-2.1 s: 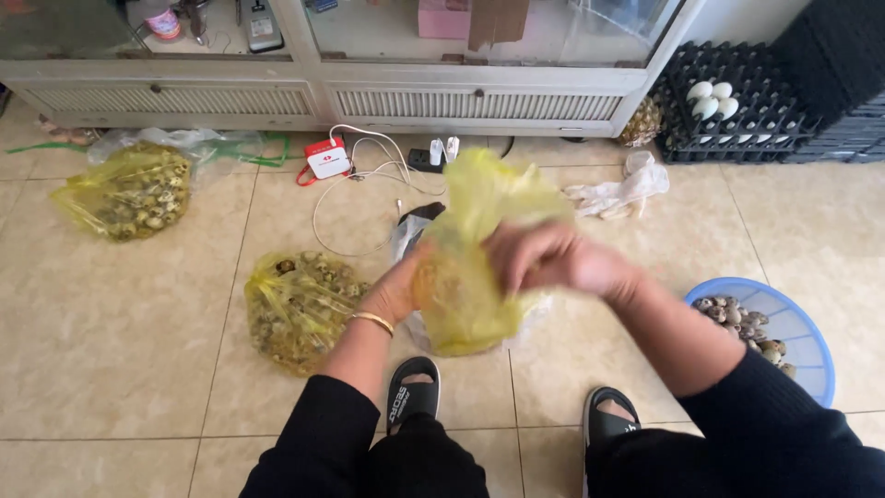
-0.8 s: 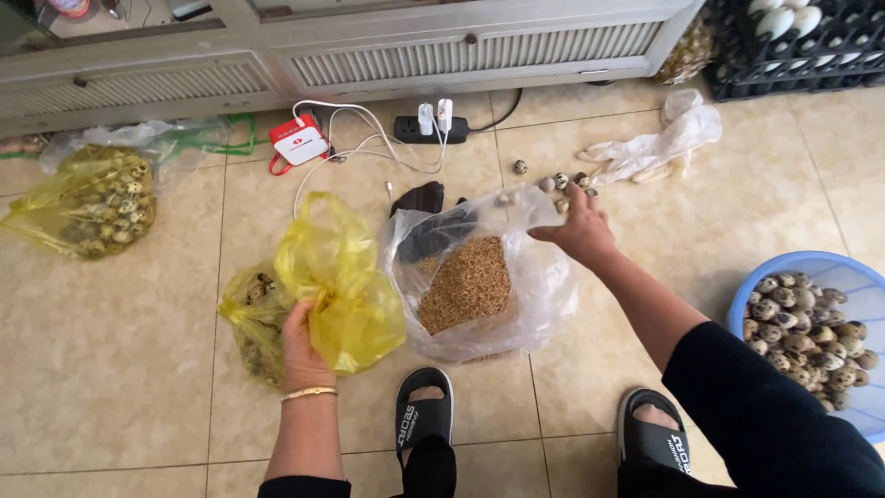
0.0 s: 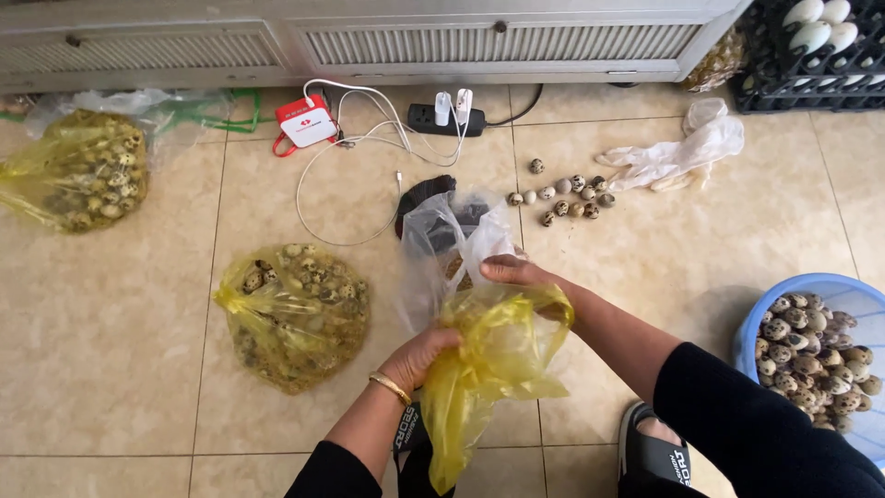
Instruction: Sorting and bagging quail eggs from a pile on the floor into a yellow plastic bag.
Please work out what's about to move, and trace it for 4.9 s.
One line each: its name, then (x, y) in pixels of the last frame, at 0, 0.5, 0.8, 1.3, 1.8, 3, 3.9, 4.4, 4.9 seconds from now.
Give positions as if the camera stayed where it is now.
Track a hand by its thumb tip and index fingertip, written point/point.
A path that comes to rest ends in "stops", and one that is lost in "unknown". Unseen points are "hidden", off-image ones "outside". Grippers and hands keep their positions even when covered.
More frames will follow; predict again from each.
thin yellow plastic bag: (484, 362) (438, 346) (435, 320) (427, 361) (426, 377) (388, 364) (363, 346) (332, 401) (430, 356)
clear plastic bag of rice husks: (459, 256) (487, 273) (487, 273) (487, 273) (457, 279) (539, 264) (824, 180) (748, 188) (748, 188)
left hand: (474, 329)/(485, 307) (437, 345)/(450, 276) (460, 316)/(440, 273) (440, 357)/(430, 338) (447, 371)/(434, 352) (363, 376)/(344, 355) (368, 373)/(354, 343) (328, 425)/(328, 396) (407, 374)/(417, 360)
right hand: (479, 263)/(483, 260) (589, 239)/(579, 210) (527, 304)/(542, 275) (524, 292)/(518, 274) (459, 222)/(455, 248) (626, 193)/(592, 180) outside (481, 203)/(463, 165) (432, 284)/(408, 234)

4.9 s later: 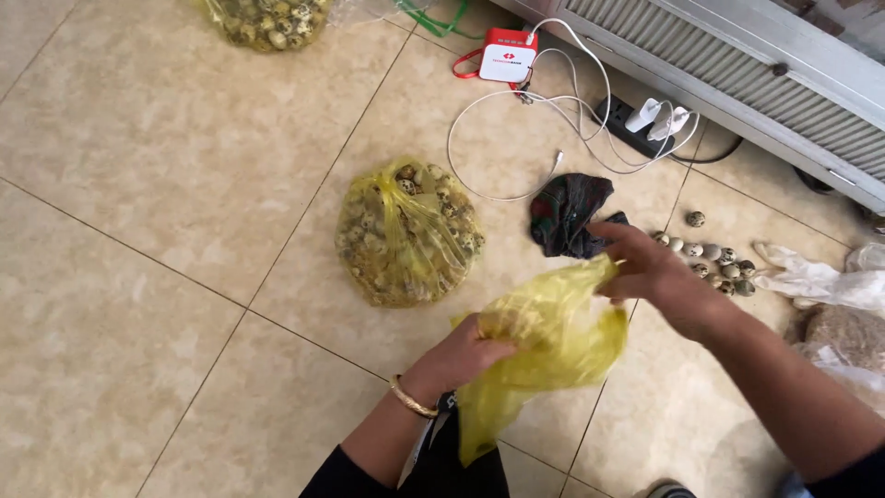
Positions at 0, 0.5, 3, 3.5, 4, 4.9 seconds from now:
thin yellow plastic bag: (539, 346) (454, 400) hidden hidden (563, 383) (878, 392)
yellow bag of quail eggs and husks: (409, 232) (409, 232) (781, 378) (745, 367) (713, 363) (727, 373)
left hand: (510, 350)/(521, 341) (449, 385)/(437, 385) unknown
right hand: (599, 284)/(590, 223) (375, 226)/(393, 157) outside outside (846, 438)/(847, 420) outside

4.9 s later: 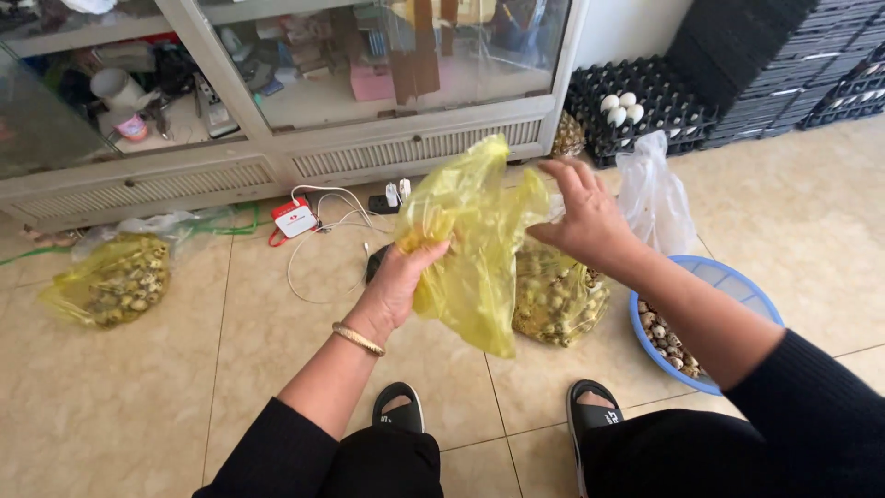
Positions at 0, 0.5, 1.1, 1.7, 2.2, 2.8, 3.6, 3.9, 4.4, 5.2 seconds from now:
thin yellow plastic bag: (467, 249) (459, 311) (458, 325) (491, 376) (491, 367) (488, 376) (484, 375) (485, 377) (478, 376) (471, 352)
left hand: (449, 240)/(445, 224) (426, 278)/(423, 265) (411, 280)/(409, 264) (461, 403)/(455, 378) (426, 391)/(427, 364) (434, 406)/(436, 396) (444, 379)/(459, 374) (451, 380)/(459, 380) (454, 374)/(460, 373) (426, 332)/(414, 305)
right hand: (519, 242)/(534, 171) (507, 271)/(492, 247) (482, 326)/(478, 330) (480, 397)/(490, 395) (526, 375)/(513, 373) (531, 376)/(509, 377) (530, 383)/(510, 375) (528, 381)/(506, 373) (522, 381)/(503, 373) (508, 313)/(511, 309)

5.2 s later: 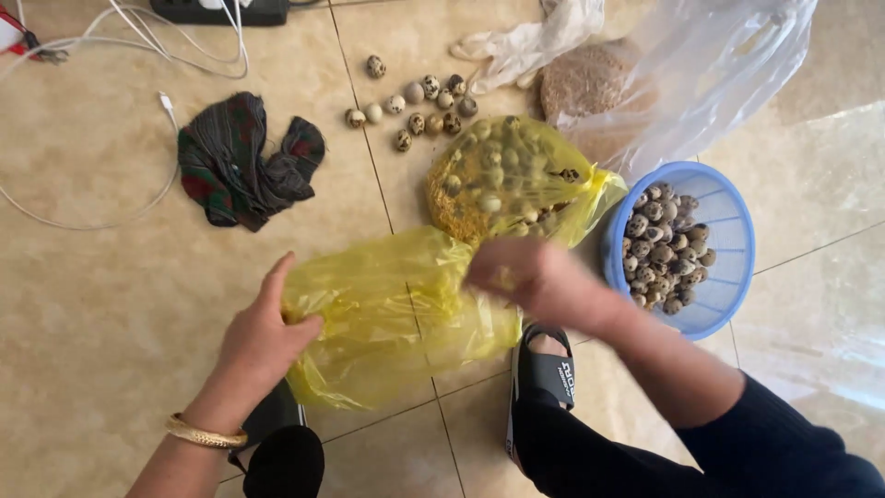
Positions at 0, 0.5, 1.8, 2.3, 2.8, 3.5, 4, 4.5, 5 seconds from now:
thin yellow plastic bag: (394, 318) (415, 313) (415, 313) (415, 313) (415, 313) (392, 307) (386, 304) (385, 307) (407, 305)
pair of speckled quail eggs: hidden hidden hidden hidden hidden (529, 180) (472, 221) (434, 249) (406, 268)
left hand: (317, 321)/(288, 256) (393, 266)/(365, 192) (473, 171)/(464, 171) (478, 171)/(469, 168) (322, 262)/(306, 228) (322, 323)/(247, 260) (310, 324)/(276, 253) (323, 315)/(285, 261) (324, 312)/(291, 257)
right hand: (466, 293)/(470, 282) (573, 199)/(623, 135) (509, 211)/(515, 194) (505, 189)/(509, 171) (510, 191)/(518, 182) (516, 202)/(492, 176) (404, 277)/(368, 270) (415, 299)/(396, 281) (555, 192)/(535, 164)

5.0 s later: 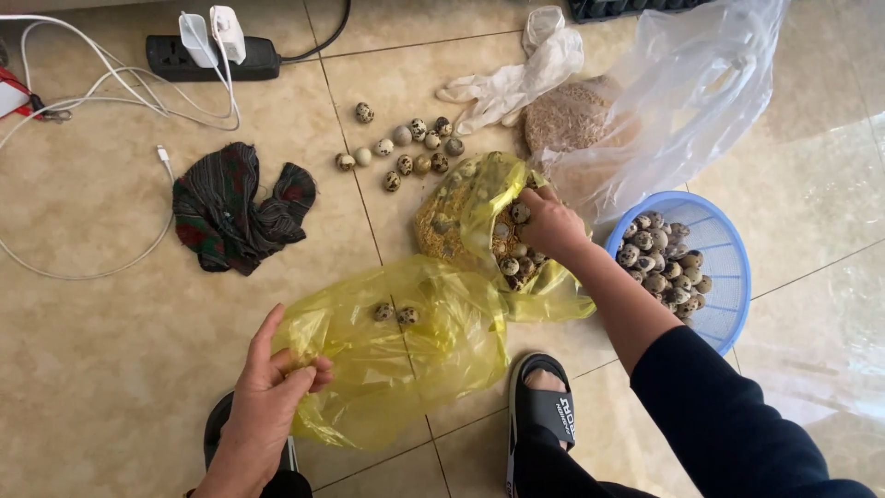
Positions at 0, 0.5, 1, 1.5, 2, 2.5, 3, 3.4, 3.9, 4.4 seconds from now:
pair of speckled quail eggs: hidden hidden hidden hidden (537, 235) (395, 348) stops
left hand: (307, 364)/(276, 307) (308, 363)/(276, 307) (312, 363)/(280, 308) (313, 361)/(284, 307) (317, 360)/(289, 304) (325, 371)/(300, 306) (325, 370)/(303, 310) (315, 367)/(292, 310) stops
right hand: (540, 231)/(520, 204) (526, 237)/(522, 211) (527, 240)/(516, 213) (531, 249)/(517, 221) (532, 226)/(525, 215) (405, 356)/(381, 347) (404, 355)/(373, 346) (521, 255)/(515, 250) (526, 279)/(535, 247) (547, 273)/(540, 257)

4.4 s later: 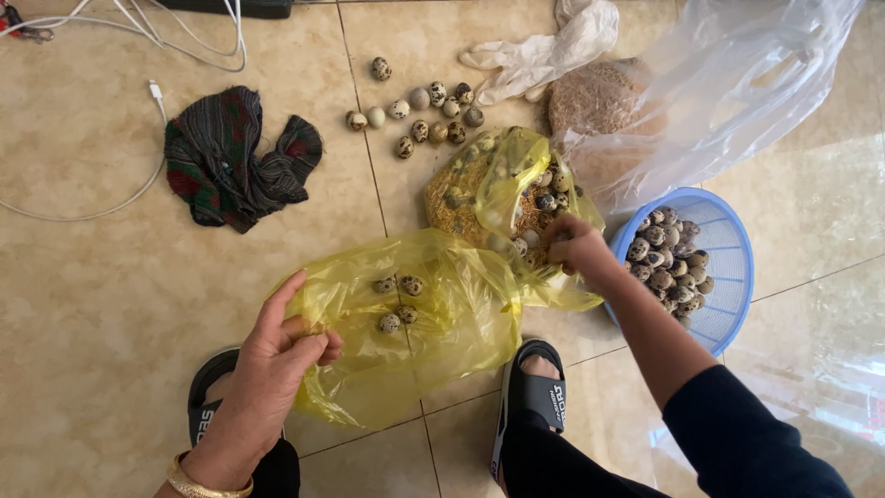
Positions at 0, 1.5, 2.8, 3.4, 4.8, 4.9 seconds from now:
pair of speckled quail eggs: (564, 257) (401, 272) stops
pale and speckled quail egg pair: hidden hidden (520, 246) (562, 236) (363, 312) (363, 312)
left hand: (321, 334)/(301, 272) (317, 333)/(297, 272) (320, 336)/(302, 278) (321, 332)/(301, 274) (303, 326)/(282, 273) (302, 328)/(282, 275)
right hand: (556, 260)/(550, 243) (539, 232)/(537, 228) (522, 258)/(518, 244) (550, 237)/(538, 221) (546, 194)/(536, 170) (541, 187)/(534, 161)

